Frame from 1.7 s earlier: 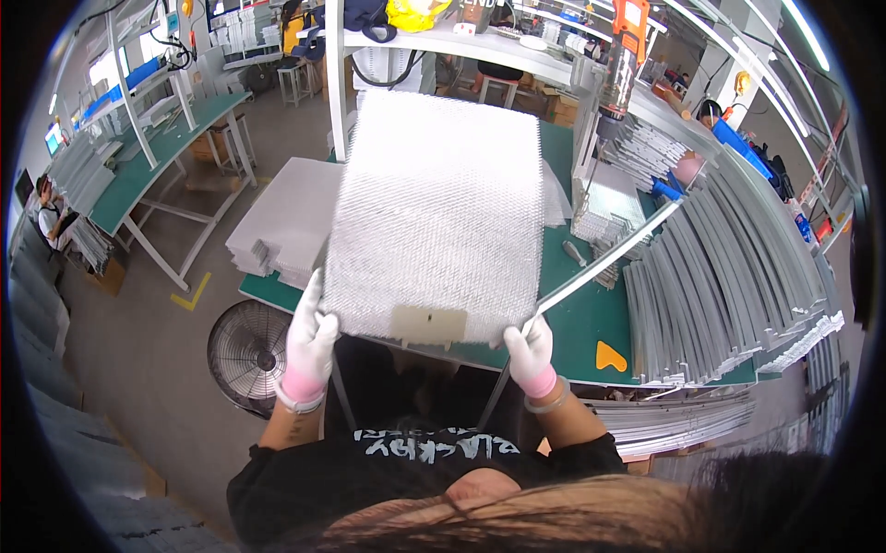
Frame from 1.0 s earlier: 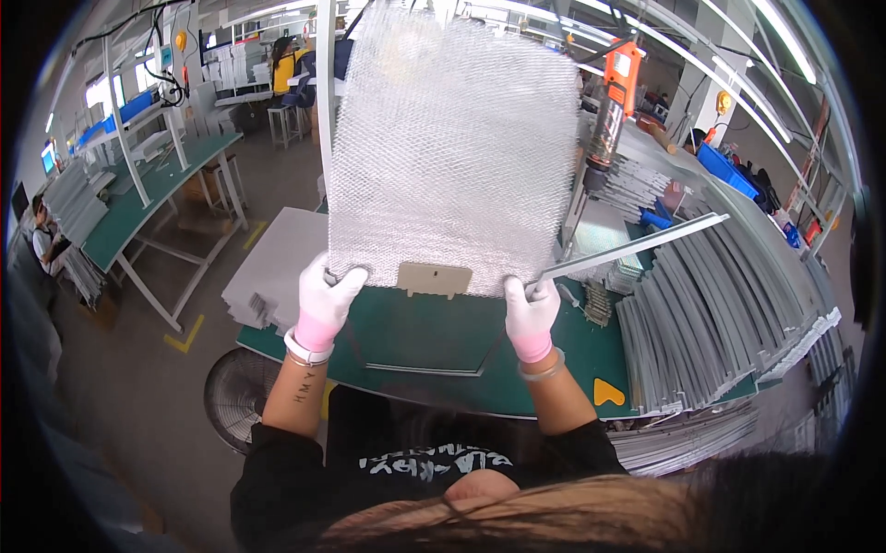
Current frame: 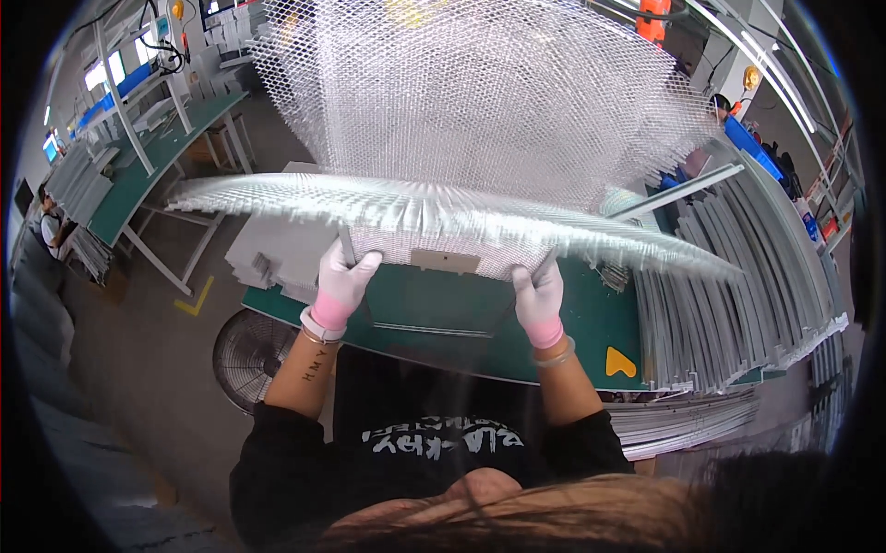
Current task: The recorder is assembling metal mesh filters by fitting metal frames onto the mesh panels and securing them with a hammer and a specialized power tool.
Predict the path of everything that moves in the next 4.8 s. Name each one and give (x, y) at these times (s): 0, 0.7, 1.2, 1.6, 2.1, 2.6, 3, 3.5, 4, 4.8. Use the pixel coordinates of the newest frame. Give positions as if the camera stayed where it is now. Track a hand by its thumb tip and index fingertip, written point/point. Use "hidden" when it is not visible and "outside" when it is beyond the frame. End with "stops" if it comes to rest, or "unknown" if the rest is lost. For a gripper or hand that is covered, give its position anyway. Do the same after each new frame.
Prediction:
silver mesh panel: (457, 159) (454, 162) (438, 222) (441, 228) (435, 265) (437, 261) (436, 252) (436, 254) (434, 262) (433, 262)
metal filter frame: (432, 329) (431, 324) (430, 322) (429, 321) (428, 320) (432, 325) (432, 324) (432, 321) (430, 323) (434, 279)
left hand: (373, 261)/(371, 241) (355, 235)/(353, 210) (370, 279)/(369, 250) (359, 238)/(356, 211) (364, 284)/(362, 258) (365, 274)/(362, 248) (346, 224)/(344, 212) (344, 223)/(342, 212) (347, 247)/(341, 217) (357, 244)/(354, 221)
right hand: (515, 270)/(515, 257) (525, 239)/(535, 256) (514, 276)/(515, 253) (530, 247)/(539, 262) (519, 282)/(524, 263) (516, 273)/(520, 252) (517, 269)/(522, 246) (516, 267)/(522, 246) (511, 276)/(515, 257) (505, 272)/(506, 255)

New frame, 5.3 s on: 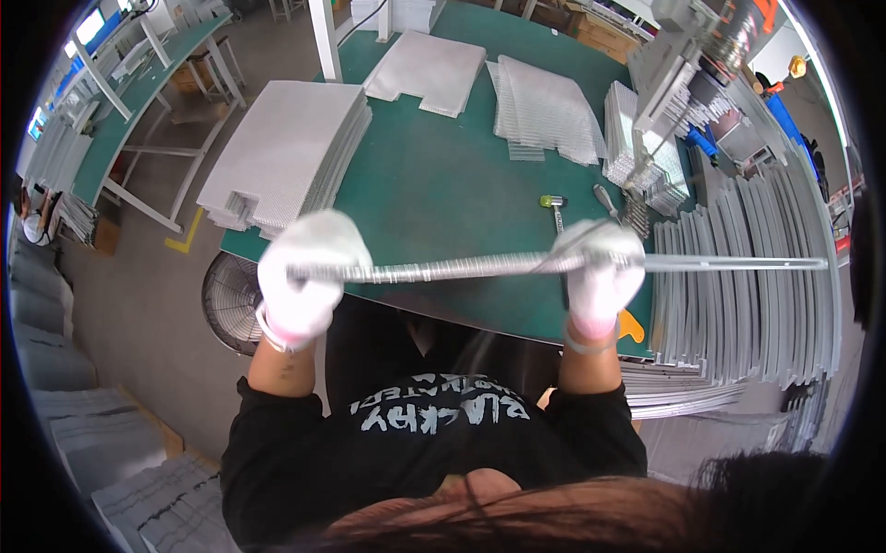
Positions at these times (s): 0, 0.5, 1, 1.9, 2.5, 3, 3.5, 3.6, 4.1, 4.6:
silver mesh panel: (450, 268) (443, 368) (442, 366) (441, 364) (426, 243) (438, 286) (436, 205) (434, 208) (436, 229) (433, 225)
metal filter frame: (450, 268) (443, 368) (442, 366) (441, 364) (433, 246) (438, 286) (436, 212) (435, 212) (436, 232) (433, 228)
left hand: (333, 279)/(342, 259) (377, 318)/(398, 294) (349, 283)/(367, 273) (456, 283)/(453, 280) (327, 242)/(323, 229) (364, 312)/(343, 308) (379, 278)/(368, 261) (379, 277)/(368, 260) (358, 232)/(354, 200) (344, 217)/(338, 205)
right hand: (580, 264)/(569, 259) (552, 432)/(554, 412) (553, 441)/(554, 414) (564, 441)/(560, 397) (561, 242)/(555, 226) (589, 287)/(569, 284) (566, 170)/(564, 164) (567, 173)/(564, 166) (590, 217)/(574, 209) (579, 207)/(663, 184)

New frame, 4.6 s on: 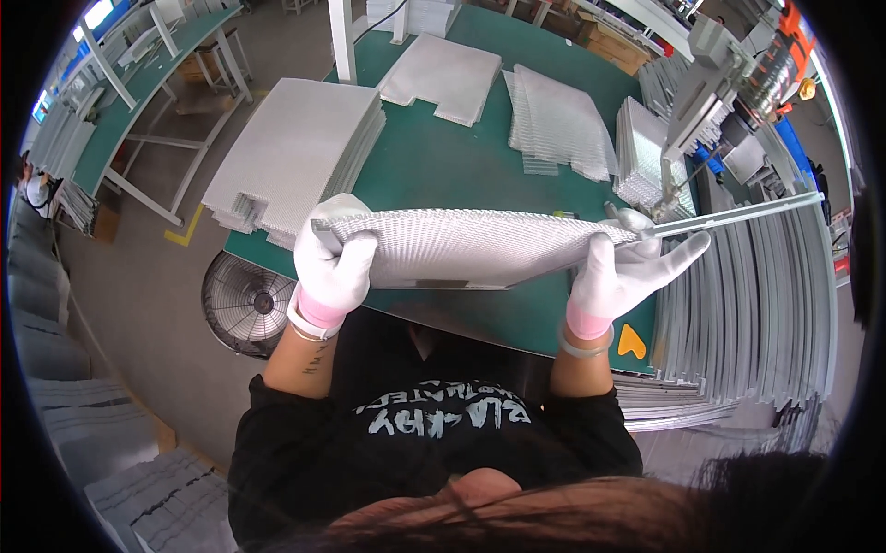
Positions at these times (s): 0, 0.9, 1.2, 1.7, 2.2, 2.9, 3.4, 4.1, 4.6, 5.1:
silver mesh panel: (464, 246) (461, 262) (462, 279) (451, 259) (443, 244) (443, 253) (442, 263) (419, 270) (442, 226) (432, 212)
metal filter frame: (464, 249) (462, 254) (462, 270) (451, 254) (443, 241) (443, 248) (442, 258) (419, 265) (442, 226) (433, 207)
black-handled hammer: (600, 350) (600, 350) (600, 350) (600, 350) (600, 350) (600, 350) (600, 350) (600, 350) (600, 350) (591, 271)
left hand: (369, 231)/(364, 218) (368, 228)/(367, 202) (384, 237)/(373, 205) (384, 201)/(297, 166) (329, 177)/(316, 145) (333, 185)/(316, 160) (329, 209)/(315, 179) (339, 219)/(312, 198) (334, 168)/(312, 135) (568, 272)/(600, 263)
right hand: (606, 235)/(686, 217) (601, 259)/(594, 236) (568, 257)/(527, 232) (520, 230)/(470, 197) (525, 214)/(464, 178) (520, 223)/(466, 193) (526, 236)/(467, 210) (464, 233)/(450, 218) (587, 252)/(595, 236) (587, 299)/(598, 279)

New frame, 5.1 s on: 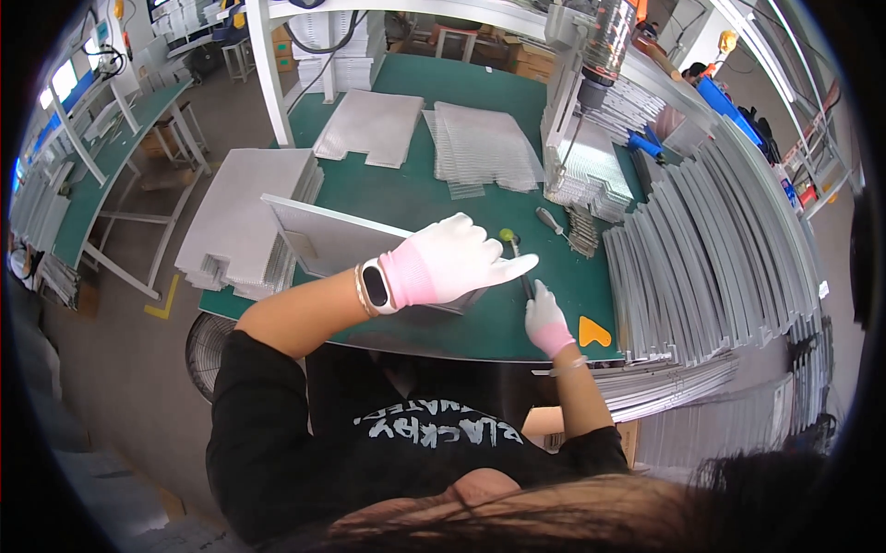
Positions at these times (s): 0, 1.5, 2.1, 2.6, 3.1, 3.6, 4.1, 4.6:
silver mesh panel: (353, 246) (373, 232) (376, 216) (381, 220) (382, 215) (382, 204) hidden hidden
metal filter frame: (353, 242) (373, 225) (376, 216) (381, 220) (382, 215) (382, 204) hidden hidden
black-handled hammer: (522, 271) (524, 290) (517, 304) stops
orange power screwdriver with gray feeder: (592, 55) (592, 55) (634, 92) (607, 104) (544, 106) (524, 122) (495, 135) (497, 160)
left hand: (485, 273)/(513, 258) (501, 278)/(474, 281) (506, 258)/(479, 262) (512, 262)/(487, 263) (510, 256)/(503, 252) (514, 256)/(517, 244) (506, 264)/(505, 247) (511, 265)/(499, 259)
right hand: (535, 301)/(542, 280) (552, 302)/(563, 269) (701, 37)/(672, 15) (717, 76)/(684, 51) (650, 73)/(607, 48) (605, 120)/(550, 87) (577, 112)/(500, 55) (585, 139)/(492, 69)

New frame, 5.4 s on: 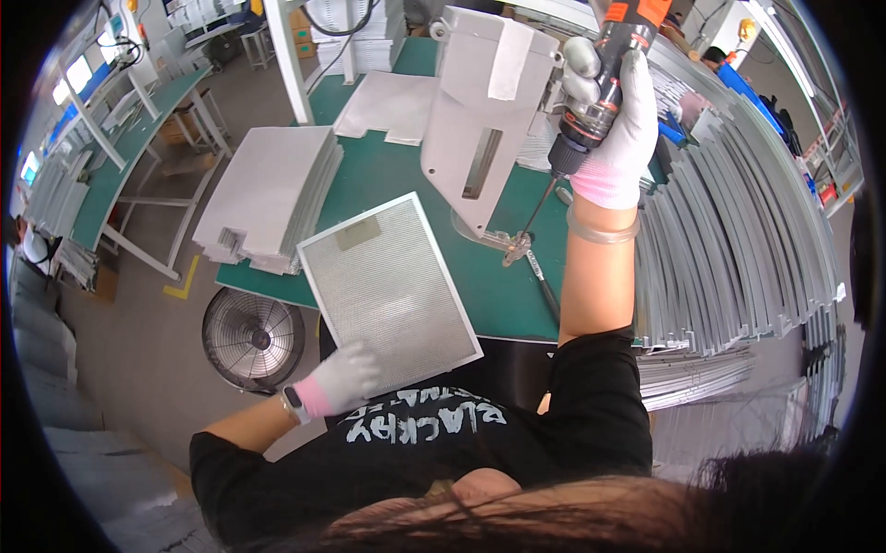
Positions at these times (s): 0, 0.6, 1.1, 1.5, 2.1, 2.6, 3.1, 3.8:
silver mesh panel: (390, 293) (406, 298) (446, 366) (457, 375) (451, 373) (453, 370) (455, 367) (502, 365)
metal filter frame: (390, 293) (406, 298) (434, 344) (446, 352) (439, 351) (451, 361) (443, 343) (512, 319)
orange power screwdriver with gray feeder: (547, 111) (541, 115) (495, 161) (481, 195) (463, 219) (465, 242) (508, 161) (672, 41)
left hand: (365, 390)/(367, 375) (390, 228)/(377, 227) (422, 345)/(393, 344) (432, 350)/(438, 327) (432, 354)/(430, 331) (440, 354)/(448, 334) (432, 345)/(426, 329) (491, 322)/(488, 301)
right hand: (642, 58)/(604, 50) (610, 70)/(589, 62) (599, 104)/(542, 50) (579, 168)/(539, 93) (528, 230)/(503, 149) (517, 260)/(484, 181) (579, 140)/(553, 87) (530, 357)/(519, 282)

